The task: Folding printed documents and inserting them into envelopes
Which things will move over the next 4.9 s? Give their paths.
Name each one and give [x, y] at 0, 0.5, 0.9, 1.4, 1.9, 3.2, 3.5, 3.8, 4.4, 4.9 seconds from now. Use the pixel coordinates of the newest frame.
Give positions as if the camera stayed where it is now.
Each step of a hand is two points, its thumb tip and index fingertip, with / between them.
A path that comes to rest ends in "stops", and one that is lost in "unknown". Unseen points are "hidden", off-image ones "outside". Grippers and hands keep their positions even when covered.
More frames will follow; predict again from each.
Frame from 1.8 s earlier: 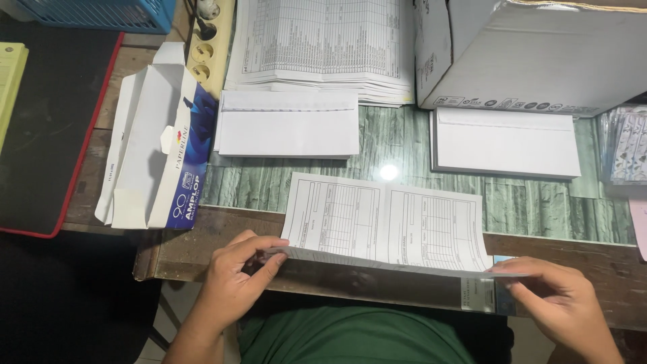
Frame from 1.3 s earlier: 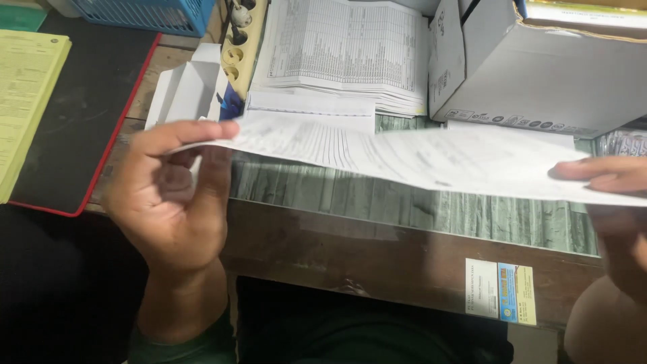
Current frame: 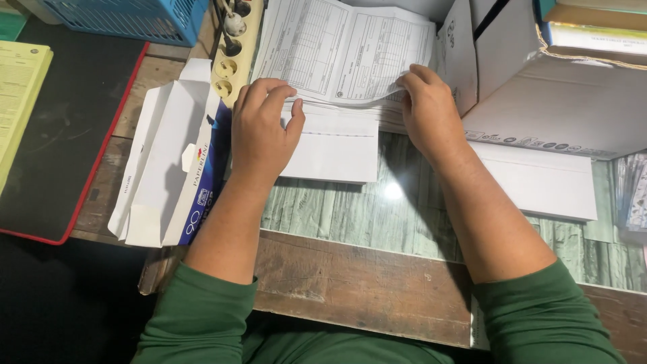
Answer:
left hand: [296, 101]/[293, 94] [300, 107]/[297, 101] [299, 110]/[299, 104] [301, 111]/[301, 104] [330, 191]/[327, 112] [330, 150]/[287, 91] [303, 112]/[241, 84] [291, 108]/[226, 101] [290, 108]/[227, 106] [299, 113]/[234, 108]
right hand: [408, 94]/[399, 82] [409, 98]/[389, 81] [397, 115]/[382, 106] [398, 122]/[384, 103] [451, 171]/[440, 148] [390, 179]/[379, 171] [388, 179]/[376, 166] [388, 182]/[377, 166] [388, 183]/[379, 171] [385, 187]/[377, 174]

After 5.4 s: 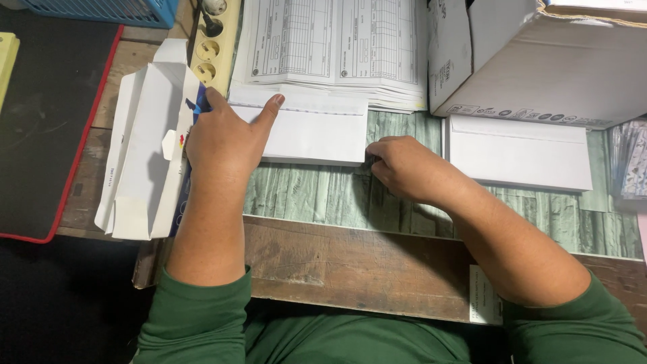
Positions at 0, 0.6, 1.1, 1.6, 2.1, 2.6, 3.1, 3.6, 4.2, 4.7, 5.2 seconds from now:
left hand: [275, 94]/[209, 97] [277, 98]/[212, 104] [274, 99]/[212, 110] [278, 101]/[221, 121] [284, 107]/[222, 122] [286, 101]/[217, 107] [282, 98]/[214, 105] [290, 106]/[219, 108] [282, 94]/[215, 98] [286, 93]/[218, 95] [282, 89]/[214, 91]
right hand: [381, 165]/[375, 168] [380, 168]/[376, 177] [383, 168]/[380, 180] [378, 173]/[377, 183] [377, 175]/[377, 184] [381, 167]/[377, 177] [381, 167]/[377, 178] [380, 169]/[377, 178] [383, 157]/[378, 158] [379, 145]/[370, 135] [382, 135]/[374, 124]

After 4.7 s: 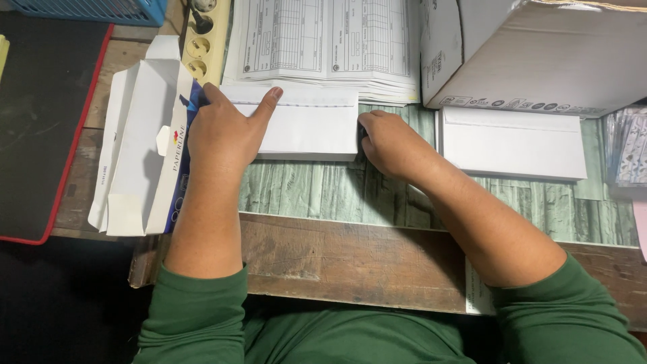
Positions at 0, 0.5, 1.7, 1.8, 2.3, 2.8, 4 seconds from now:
white envelope: [513, 143] [513, 143] [513, 143] [513, 143] [513, 143] [513, 143] [414, 168]
left hand: [276, 88]/[208, 92] [272, 84]/[204, 88] [272, 85]/[206, 88] [277, 87]/[211, 89] [271, 89]/[207, 88] [279, 99]/[219, 65] [410, 187]/[407, 180]
right hand: [373, 139]/[363, 129] [376, 129]/[367, 119] [371, 124]/[361, 112] [370, 123]/[360, 112] [370, 127]/[361, 114] [472, 184]/[467, 147] [455, 185]/[465, 155]

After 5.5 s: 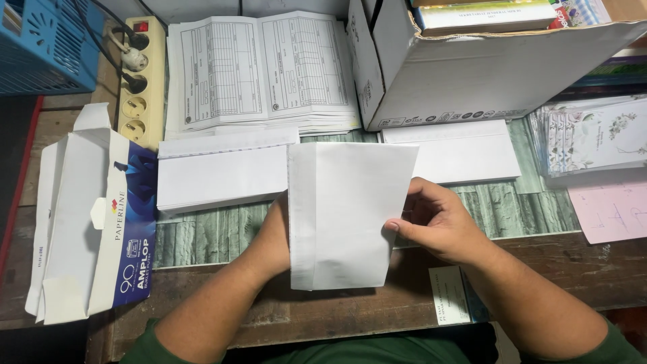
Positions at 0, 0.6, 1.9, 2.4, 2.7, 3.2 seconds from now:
white envelope: [351, 215] [424, 163] [435, 180] [414, 195] [417, 200] [393, 223]
folded printed form: hidden [322, 169] [372, 238] [355, 212] [359, 210] [340, 205]
left hand: [353, 201]/[351, 201] [306, 181]/[306, 170] [346, 234]/[352, 235] [336, 204]/[345, 203] [337, 205]/[348, 203] [327, 197]/[343, 182]
right hand: [388, 222]/[390, 200] [459, 177]/[463, 160] [408, 229]/[394, 199] [425, 221]/[381, 185] [449, 205]/[395, 165] [391, 277]/[366, 204]

